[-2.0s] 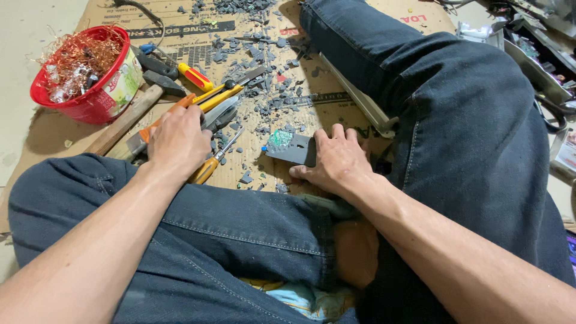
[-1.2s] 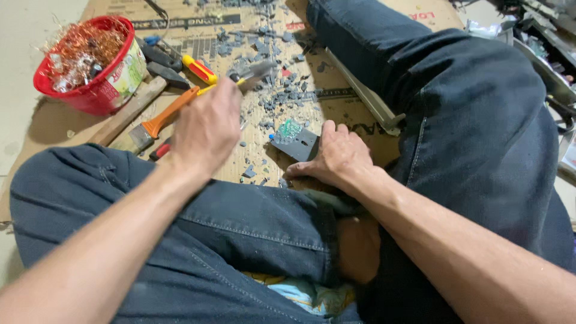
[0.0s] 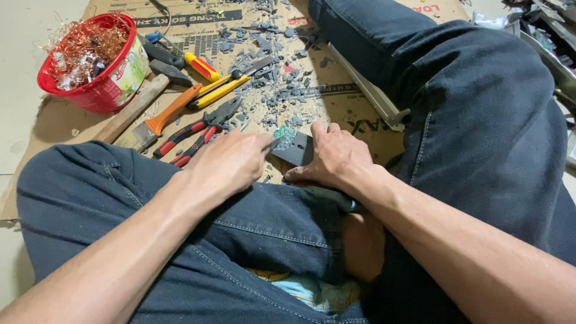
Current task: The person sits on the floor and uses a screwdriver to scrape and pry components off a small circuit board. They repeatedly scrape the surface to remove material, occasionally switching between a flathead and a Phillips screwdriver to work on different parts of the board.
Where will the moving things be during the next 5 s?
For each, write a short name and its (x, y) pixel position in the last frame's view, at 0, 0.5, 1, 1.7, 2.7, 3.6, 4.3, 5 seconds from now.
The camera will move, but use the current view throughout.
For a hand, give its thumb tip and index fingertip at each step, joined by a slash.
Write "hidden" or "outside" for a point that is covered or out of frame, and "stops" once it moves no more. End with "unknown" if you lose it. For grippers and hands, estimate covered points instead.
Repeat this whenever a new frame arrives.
yellow-handled knife: (229, 168) (232, 174) (233, 175) (240, 184) (228, 185) (230, 176) (233, 183) (239, 167)
left hand: (259, 149)/(267, 156) (259, 162)/(267, 165) (262, 163)/(269, 168) (263, 165)/(266, 167) (264, 157)/(264, 158) (257, 148)/(249, 161) (260, 162)/(256, 169) (273, 142)/(258, 148)
right hand: (282, 176)/(318, 142) (285, 174)/(315, 142) (291, 165)/(310, 139) (282, 177)/(310, 140) (277, 178)/(308, 143) stops

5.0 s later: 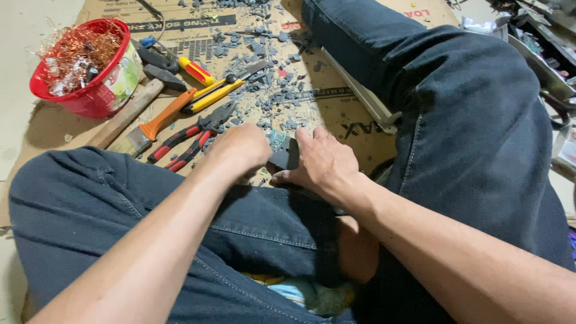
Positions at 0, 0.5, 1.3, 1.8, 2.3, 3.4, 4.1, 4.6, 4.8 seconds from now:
dark gray casing with green circuit board: (291, 157) (286, 158) (284, 158) (284, 158) (288, 156) (318, 143) (313, 143) (318, 146) (319, 148)
yellow-handled knife: (234, 171) (220, 176) (228, 187) (229, 190) (187, 176) (183, 160) (186, 167) stops
left hand: (268, 145)/(253, 152) (246, 165)/(241, 165) (259, 161)/(260, 165) (260, 159)/(264, 167) (249, 140)/(246, 150) (259, 154)/(247, 161) (260, 164)/(247, 168) (253, 159)/(245, 168) (255, 160)/(246, 167)
right hand: (271, 178)/(300, 143) (269, 177)/(299, 143) (265, 176)/(297, 141) (268, 179)/(296, 143) (274, 170)/(290, 146) (279, 175)/(283, 137) (277, 180)/(285, 144) stops

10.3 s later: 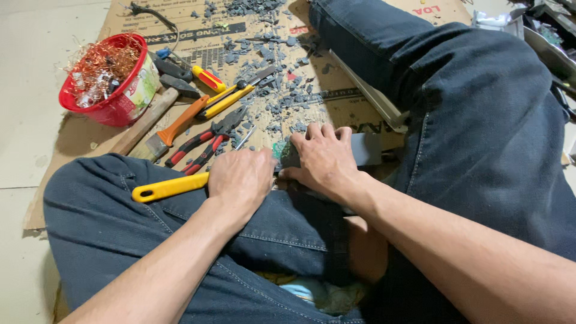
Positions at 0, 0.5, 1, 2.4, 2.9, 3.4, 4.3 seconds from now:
dark gray casing with green circuit board: (326, 152) (326, 152) (327, 153) (326, 171) (330, 168) (331, 168) (337, 168)
yellow-handled knife: (203, 181) (206, 177) (203, 180) (187, 166) (184, 165) (189, 161) (189, 161)
small amber-handled screwdriver: (231, 155) (231, 155) (231, 155) hidden (231, 152) (250, 133) (274, 171)
left hand: (266, 163)/(262, 171) (265, 161)/(262, 167) (273, 162)/(264, 174) (250, 149)/(246, 139) (238, 156)/(236, 149) (249, 136)/(252, 130) (277, 165)/(282, 174)
right hand: (282, 176)/(297, 147) (282, 176)/(297, 148) (286, 172)/(297, 144) (291, 160)/(298, 138) (294, 158)/(291, 141) stops

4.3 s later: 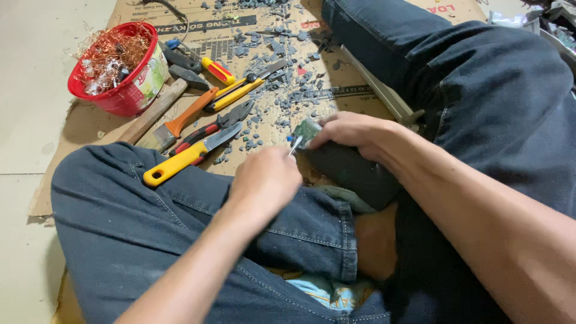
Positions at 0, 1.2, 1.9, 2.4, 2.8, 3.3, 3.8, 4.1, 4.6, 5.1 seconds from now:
small amber-handled screwdriver: (283, 166) (272, 158) stops
yellow and red screwdriver: (209, 64) (223, 59) (252, 163) (265, 182) (264, 184) (270, 178) (273, 175) (267, 169) stops
left hand: (287, 159)/(291, 169) (239, 72)/(224, 74) (258, 165)/(258, 157) (264, 186)/(271, 170) (260, 190)/(269, 175) (274, 195)/(273, 175) (275, 165)/(284, 159) (270, 174)/(278, 162) (262, 167)/(269, 160) (264, 165)/(270, 156)
right hand: (303, 151)/(310, 139) (310, 133)/(314, 137) (303, 145)/(305, 142) (304, 143)/(304, 139) (303, 145)/(301, 144) (304, 144)/(304, 141) (311, 135)/(315, 125) (306, 137)/(318, 125) (313, 134)/(317, 136) (309, 141)/(316, 142)

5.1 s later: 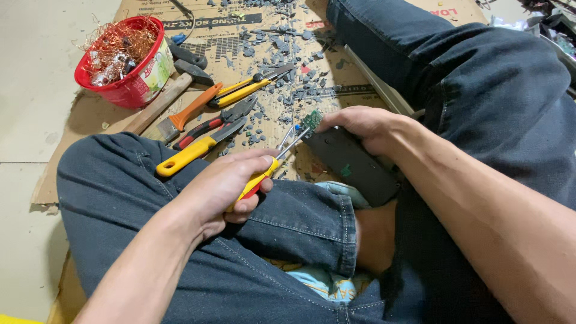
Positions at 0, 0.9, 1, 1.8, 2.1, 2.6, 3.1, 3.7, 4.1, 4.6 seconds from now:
dark gray casing with green circuit board: (348, 158) (351, 160) (354, 159) (329, 144) (328, 145) (328, 142) (331, 141) (330, 146) stops
yellow-handled knife: (203, 146) (203, 146) (203, 146) (203, 146) (203, 146) (203, 146) (193, 141) (256, 173) (267, 172) (262, 188)
yellow and red screwdriver: (271, 165) (275, 158) (254, 138) (244, 129) (242, 131) (243, 126) (254, 141) stops
left hand: (270, 157)/(275, 150) (270, 142)/(282, 147) (254, 124)/(260, 121) (249, 143)/(246, 130) (282, 153)/(275, 147) (275, 143)/(266, 146) (238, 129)/(228, 132) (291, 153)/(288, 149) (300, 156)/(297, 156) (317, 153)/(301, 166)
right hand: (313, 136)/(320, 138) (316, 132)/(319, 130) (319, 127)/(331, 125) (323, 169)/(336, 131) (324, 170)/(334, 136) (320, 170)/(338, 136) (325, 171)/(341, 128) (322, 165)/(338, 134) (321, 167)/(336, 136) (315, 166)/(336, 136)

